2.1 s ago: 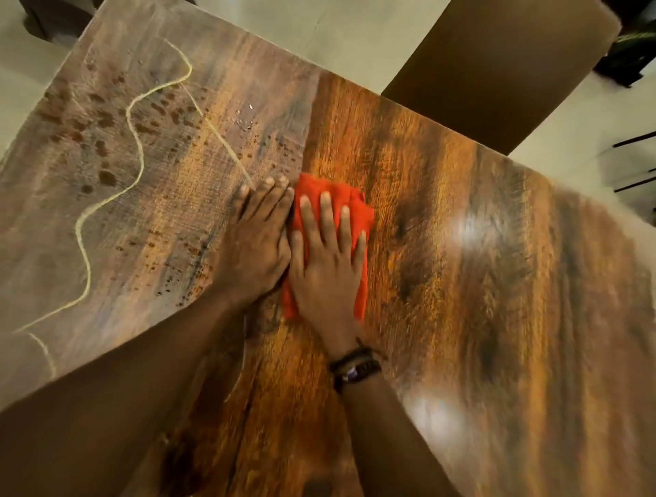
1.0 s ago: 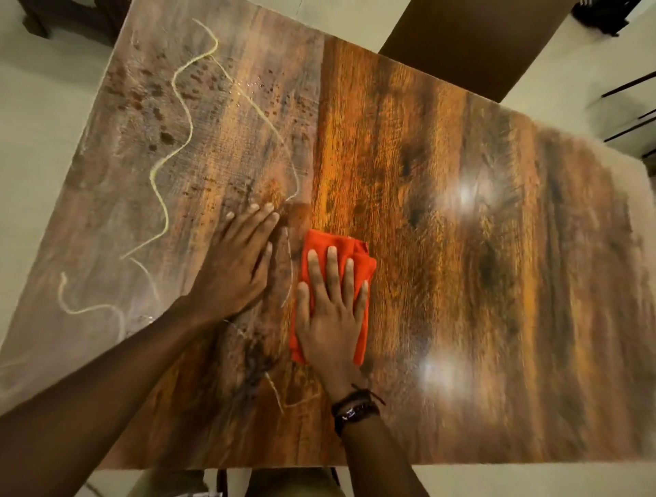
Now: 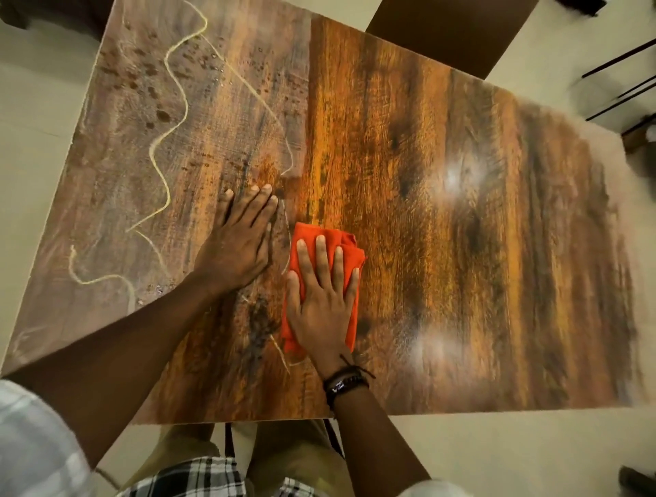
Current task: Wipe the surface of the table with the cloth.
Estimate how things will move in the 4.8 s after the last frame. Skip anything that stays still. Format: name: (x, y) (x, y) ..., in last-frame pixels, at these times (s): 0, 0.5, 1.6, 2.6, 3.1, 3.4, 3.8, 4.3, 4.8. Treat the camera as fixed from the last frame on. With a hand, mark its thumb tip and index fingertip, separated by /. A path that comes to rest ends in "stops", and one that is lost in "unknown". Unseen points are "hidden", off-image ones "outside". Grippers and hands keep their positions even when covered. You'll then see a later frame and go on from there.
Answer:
folded red-orange cloth: (323, 288) (329, 181) (299, 255) (311, 150) (297, 191) (302, 172) (314, 28) (286, 148) (292, 31)
left hand: (269, 230)/(271, 198) (267, 229)/(272, 197) (237, 274)/(250, 245) (253, 160)/(253, 132) (253, 146)/(246, 136) (254, 117)/(247, 88) (254, 112)/(246, 87) (248, 110)/(244, 84) (249, 111)/(246, 85)
right hand: (294, 278)/(307, 244) (303, 173)/(313, 144) (270, 245)/(286, 212) (284, 139)/(298, 109) (266, 186)/(280, 151) (272, 166)/(281, 131) (289, 8)/outside (259, 141)/(265, 107) (269, 11)/outside

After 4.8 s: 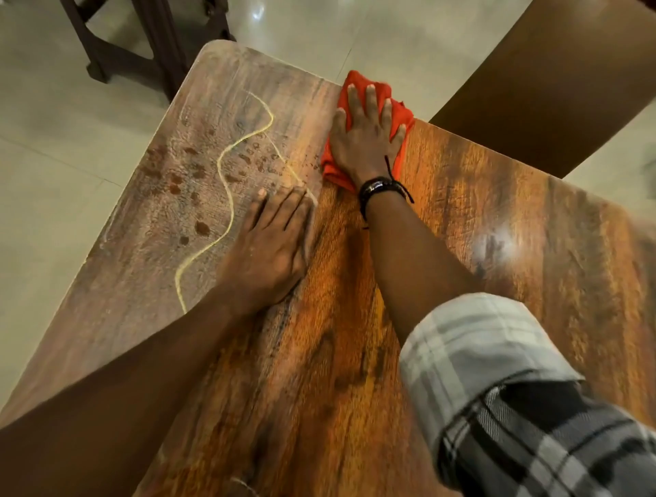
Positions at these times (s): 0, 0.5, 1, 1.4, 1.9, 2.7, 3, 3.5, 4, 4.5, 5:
folded red-orange cloth: (366, 132) (343, 320) (365, 218) (337, 333) (318, 405) (304, 487) (322, 377) (320, 337) outside (303, 372) outside
left hand: (304, 237)/(305, 197) (304, 242)/(306, 199) (308, 238)/(310, 197) (270, 295)/(283, 252) (247, 370)/(259, 321) (243, 383)/(257, 323) (247, 374)/(261, 319) (247, 368)/(261, 319) (243, 371)/(257, 320) (229, 379)/(242, 335) (144, 479)/(166, 414)
right hand: (344, 112)/(357, 91) (308, 305)/(322, 263) (337, 199)/(353, 165) (300, 317)/(319, 274) (280, 382)/(302, 334) (265, 463)/(294, 411) (288, 355)/(311, 311) (283, 320)/(308, 279) (229, 492)/(261, 432) (261, 357)/(288, 313) outside

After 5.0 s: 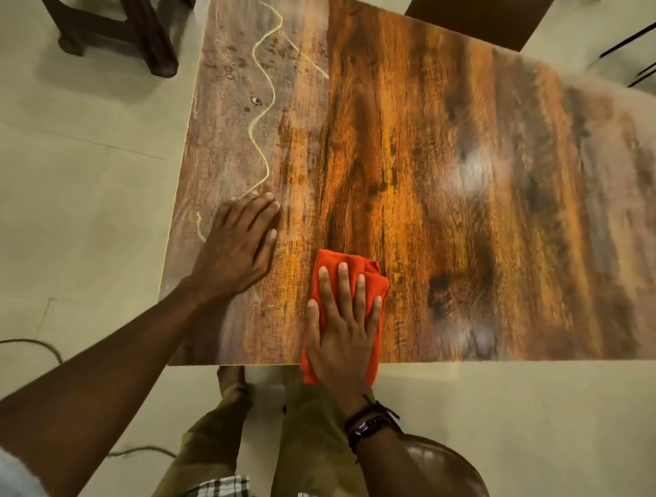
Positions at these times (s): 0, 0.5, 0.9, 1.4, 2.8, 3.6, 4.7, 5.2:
folded red-orange cloth: (345, 318) (327, 196) (301, 316) (319, 184) (325, 39) (328, 56) (306, 68) (301, 31)
left hand: (272, 231)/(272, 202) (266, 232)/(267, 205) (262, 232)/(265, 205) (262, 227)/(263, 200) (263, 104)/(255, 81) (263, 103)/(256, 79) stops
right hand: (315, 307)/(330, 271) (299, 186)/(310, 155) (270, 310)/(285, 273) (293, 173)/(306, 143) (301, 24)/(310, 4) (306, 43)/(313, 18) (281, 56)/(288, 26) (276, 23)/outside

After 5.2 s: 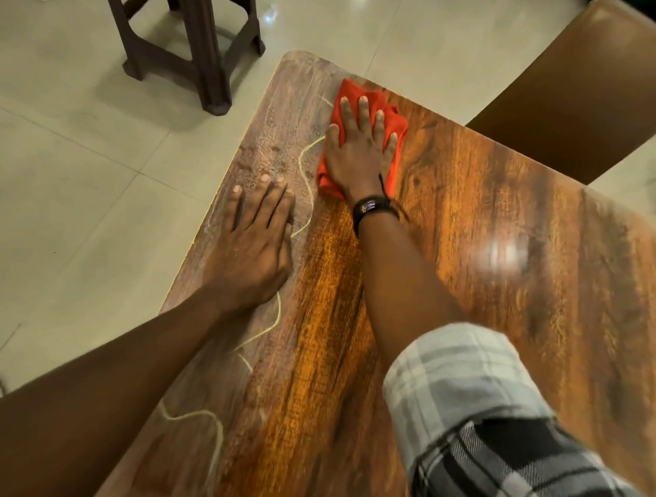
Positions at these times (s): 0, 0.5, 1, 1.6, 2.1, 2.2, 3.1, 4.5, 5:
folded red-orange cloth: (362, 140) (321, 348) (343, 193) (279, 442) (317, 289) (316, 293) (273, 344) outside (276, 337)
left hand: (290, 229)/(288, 189) (282, 228)/(285, 194) (285, 226)/(283, 190) (200, 334)/(204, 283) (201, 326)/(208, 282) (200, 329)/(207, 285) (181, 324)/(182, 273) (78, 325)/(150, 331) (144, 277)/(189, 314)
right hand: (335, 129)/(348, 102) (284, 332)/(301, 287) (314, 178)/(332, 146) (239, 421)/(270, 372) (285, 271)/(311, 233) (282, 278)/(307, 240) (234, 330)/(260, 285) outside/(81, 475) (239, 326)/(259, 280)

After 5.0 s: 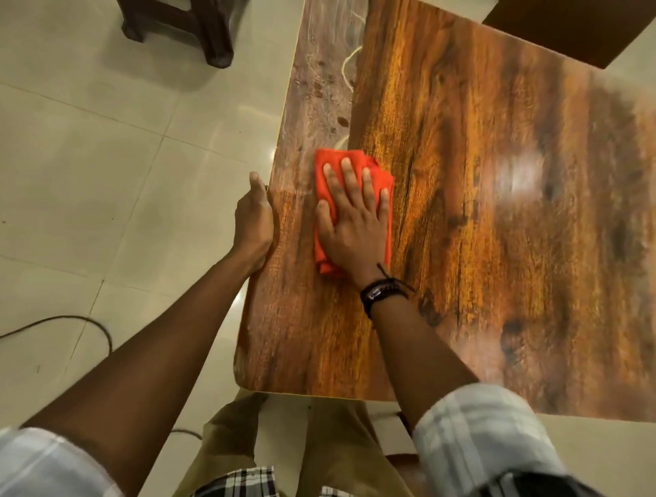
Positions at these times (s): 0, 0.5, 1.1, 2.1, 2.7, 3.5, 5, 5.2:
folded red-orange cloth: (353, 212) (356, 150) (315, 177) (377, 95) (317, 33) (381, 75) (578, 182) (619, 191)
left hand: (253, 173)/(281, 207) (247, 174)/(276, 205) (239, 173)/(274, 186) (270, 95)/(276, 116) (292, 85)/(281, 89) (323, 105)/(309, 97) (615, 156)/(565, 142) outside/(614, 151)
right hand: (324, 207)/(332, 170) (327, 145)/(338, 110) (285, 174)/(285, 137) (353, 82)/(357, 49) (292, 24)/outside (361, 66)/(365, 33) (562, 189)/(571, 153) (609, 193)/(613, 163)

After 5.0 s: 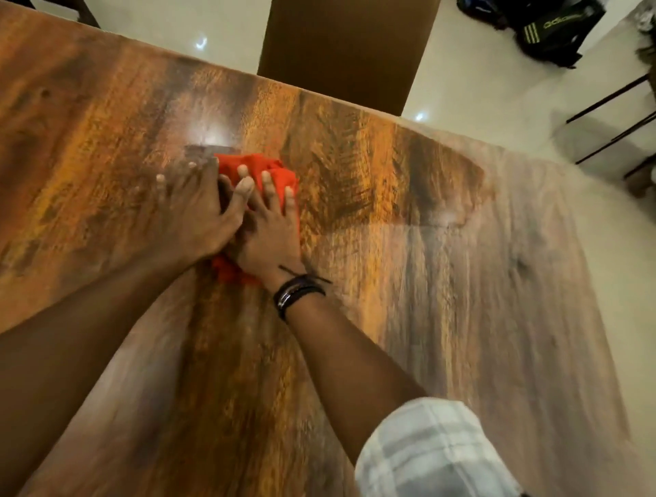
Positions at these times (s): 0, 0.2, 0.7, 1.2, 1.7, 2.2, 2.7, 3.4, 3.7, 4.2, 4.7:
folded red-orange cloth: (254, 217) (321, 229) (544, 200) (388, 140) (544, 191) outside (471, 281) (232, 452) (429, 463) outside (588, 337)
left hand: (245, 180)/(216, 167) (314, 205)/(280, 177) (386, 218)/(365, 194) (385, 219)/(366, 192) (386, 217)/(367, 191) (408, 312)/(392, 286) (343, 352)/(333, 321) (246, 426)/(239, 382) outside/(350, 443) outside/(513, 456) (527, 378)/(501, 342)
right hand: (220, 227)/(229, 180) (299, 232)/(300, 193) (534, 184)/(547, 169) (376, 130)/(378, 107) (535, 178)/(542, 159) outside (452, 280)/(450, 245) (192, 493)/(191, 412) (399, 470)/(401, 414) outside (575, 329)/(586, 297)

